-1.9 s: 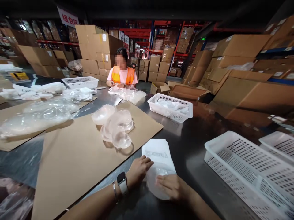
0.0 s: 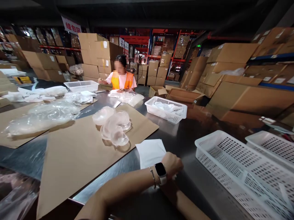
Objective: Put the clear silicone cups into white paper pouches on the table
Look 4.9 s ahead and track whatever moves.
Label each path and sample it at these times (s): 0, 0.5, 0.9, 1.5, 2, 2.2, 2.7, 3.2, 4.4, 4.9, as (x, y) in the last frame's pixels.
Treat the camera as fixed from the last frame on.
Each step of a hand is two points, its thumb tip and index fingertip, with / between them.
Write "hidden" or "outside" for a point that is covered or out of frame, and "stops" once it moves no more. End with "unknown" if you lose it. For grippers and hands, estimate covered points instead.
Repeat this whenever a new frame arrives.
white paper pouch: (152, 153) (156, 158) (154, 161) (153, 162) (154, 161) (154, 162) (153, 163) (152, 170) stops
thin white peel-off strip: hidden hidden hidden hidden hidden hidden (152, 186) hidden (267, 203) hidden
left hand: (176, 165)/(177, 171) (148, 173)/(154, 158) (145, 182)/(140, 161) (141, 188)/(143, 172) (143, 186)/(140, 169) (142, 187)/(139, 169) (142, 186)/(138, 166) (134, 185)/(134, 172) (138, 179)/(152, 178) (135, 172)/(146, 167)

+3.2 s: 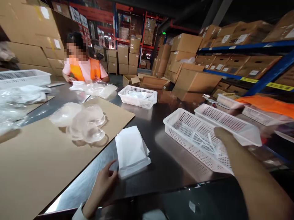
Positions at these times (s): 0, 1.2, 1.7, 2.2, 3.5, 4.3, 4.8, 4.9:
left hand: (117, 170)/(116, 159) (119, 163)/(132, 158) (116, 159)/(125, 151) (114, 160)/(127, 153) (122, 166)/(131, 158) (125, 150)/(134, 141) (124, 166)/(132, 160) (123, 167)/(132, 163)

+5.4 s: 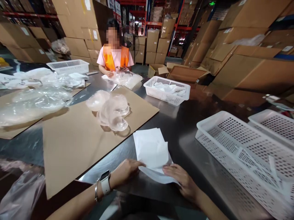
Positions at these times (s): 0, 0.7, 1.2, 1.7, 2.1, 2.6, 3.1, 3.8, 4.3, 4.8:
white paper pouch: (155, 160) (154, 170) (153, 172) (152, 168) (152, 163) hidden hidden (138, 101) stops
bunch of white paper pouches: hidden hidden hidden hidden hidden hidden (169, 165) (171, 176) (174, 188) (171, 192)
left hand: (140, 168)/(146, 169) (136, 164)/(136, 174) (134, 163)/(136, 171) (128, 161)/(130, 158) (149, 164)/(151, 152) unknown
right hand: (172, 180)/(162, 172) (169, 167)/(168, 176) (167, 163)/(167, 174) (170, 161)/(169, 155) (150, 168)/(153, 152) unknown

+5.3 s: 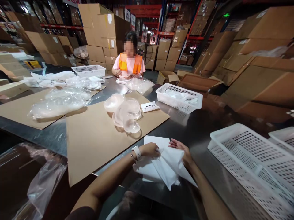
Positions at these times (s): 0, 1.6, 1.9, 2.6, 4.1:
bunch of white paper pouches: (163, 164) (177, 166) (173, 162) (168, 171) (160, 157)
left hand: (158, 155)/(156, 156) (158, 144)/(159, 143) (147, 143)/(152, 133) (164, 142)/(165, 140) (160, 153)/(163, 144)
right hand: (179, 143)/(168, 140) (201, 141)/(195, 144) (191, 142)/(194, 136) (165, 142)/(164, 145) (255, 184)/(265, 177)

